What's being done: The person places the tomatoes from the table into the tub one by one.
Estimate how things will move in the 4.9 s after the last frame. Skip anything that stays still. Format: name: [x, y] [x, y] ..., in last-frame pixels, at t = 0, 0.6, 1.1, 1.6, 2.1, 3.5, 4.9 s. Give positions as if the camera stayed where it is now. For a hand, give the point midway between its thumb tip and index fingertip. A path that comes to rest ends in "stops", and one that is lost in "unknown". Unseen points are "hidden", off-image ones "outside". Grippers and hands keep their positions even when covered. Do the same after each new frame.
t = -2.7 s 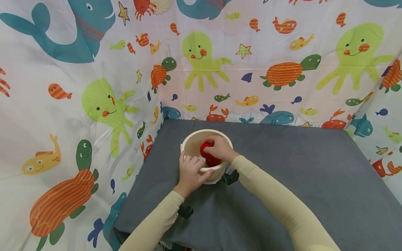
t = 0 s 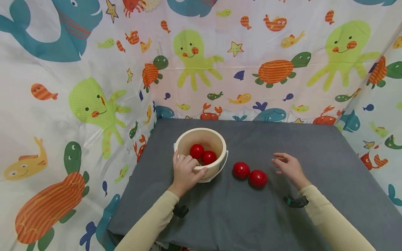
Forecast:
red tomato: [258, 178] [258, 178] [257, 178] [257, 178] [258, 179] [239, 133] [201, 147]
right hand: [273, 156] [261, 168] [257, 170] [257, 171] [259, 170] [239, 126] [200, 140]

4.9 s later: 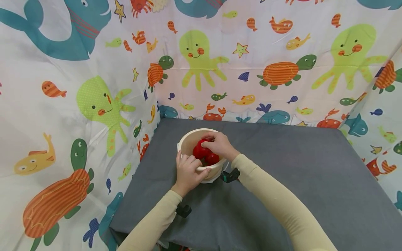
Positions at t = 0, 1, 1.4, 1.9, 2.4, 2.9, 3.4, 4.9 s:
red tomato: [205, 147] [205, 157] stops
right hand: [204, 141] [204, 144] [204, 144] [221, 133] [254, 137] [255, 151] [254, 161] [244, 165]

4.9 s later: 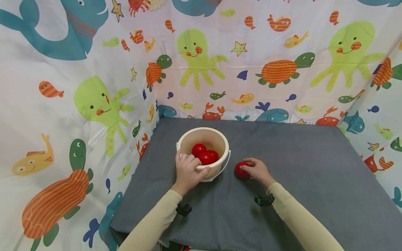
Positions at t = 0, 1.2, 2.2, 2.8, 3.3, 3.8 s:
red tomato: [243, 169] [243, 170] [248, 151] [235, 131] [217, 133] [208, 138]
right hand: [243, 163] [243, 163] [248, 145] [235, 125] [217, 127] [208, 131]

